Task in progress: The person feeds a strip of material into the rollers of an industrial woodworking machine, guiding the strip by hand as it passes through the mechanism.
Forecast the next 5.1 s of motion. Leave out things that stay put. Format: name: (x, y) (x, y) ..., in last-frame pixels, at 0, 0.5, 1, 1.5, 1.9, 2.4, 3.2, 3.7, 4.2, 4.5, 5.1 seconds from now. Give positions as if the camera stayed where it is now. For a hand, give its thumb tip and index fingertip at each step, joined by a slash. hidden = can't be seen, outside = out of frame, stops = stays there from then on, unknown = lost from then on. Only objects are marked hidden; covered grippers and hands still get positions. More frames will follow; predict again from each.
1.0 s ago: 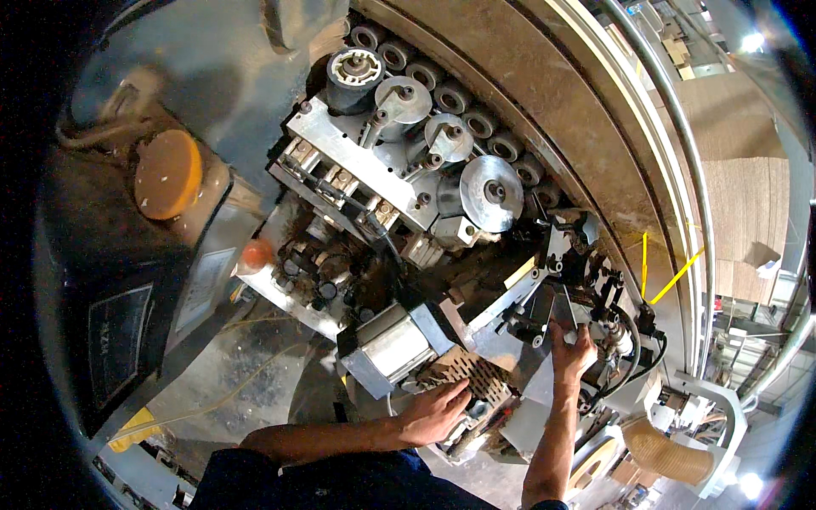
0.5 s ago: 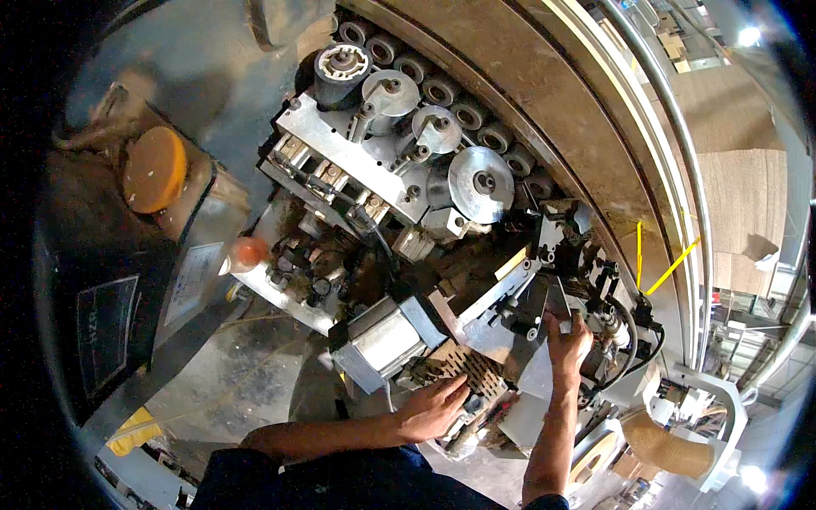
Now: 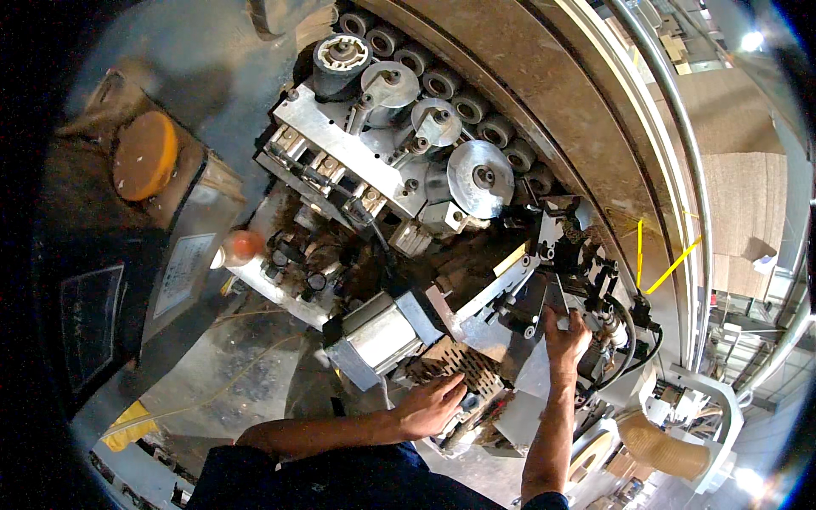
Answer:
thin brown edge banding strip: (566, 323) (562, 311) (563, 311) (563, 307) (561, 302) (561, 301) (554, 304) (552, 310) (555, 309) (554, 304) (566, 397)
left hand: (462, 411)/(464, 387) (460, 416)/(463, 392) (460, 416)/(463, 390) (458, 417)/(464, 389) (456, 417)/(464, 390) (458, 417)/(467, 390) (447, 423)/(453, 399) (437, 422)/(443, 396) (441, 422)/(445, 397) (442, 422)/(447, 397) (440, 423)/(452, 403)
right hand: (549, 309)/(559, 309) (546, 301)/(559, 301) (547, 298)/(562, 305) (545, 298)/(563, 292) (549, 296)/(558, 291) (549, 299)/(557, 295) (543, 301)/(555, 299) (535, 304)/(554, 296) (540, 304)/(557, 295) (541, 304)/(558, 292) (489, 398)/(515, 387)

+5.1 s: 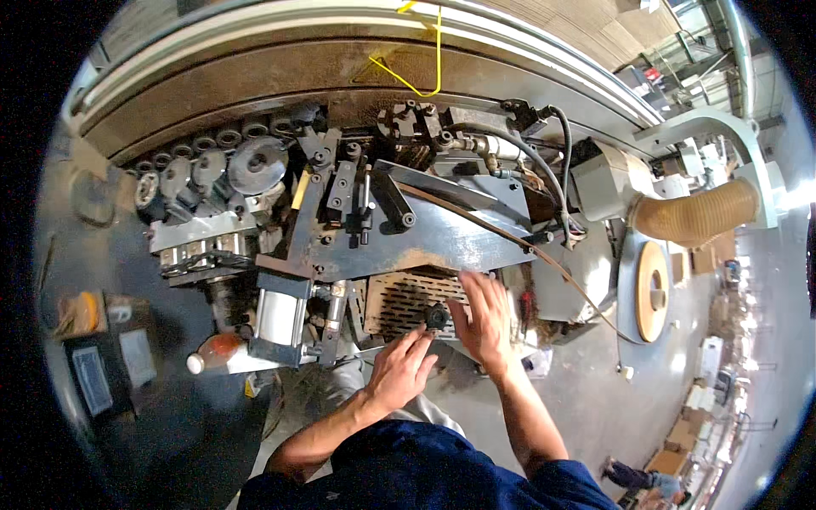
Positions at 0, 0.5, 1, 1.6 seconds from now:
thin brown edge banding strip: (525, 245) (535, 244) (540, 265) (540, 265)
left hand: (435, 357)/(431, 332) (463, 205)/(456, 198) (510, 282)/(507, 262) (575, 453)/(575, 445)
right hand: (455, 302)/(463, 275) (506, 453)/(512, 446) (499, 494)/(499, 493) (542, 487)/(538, 487)

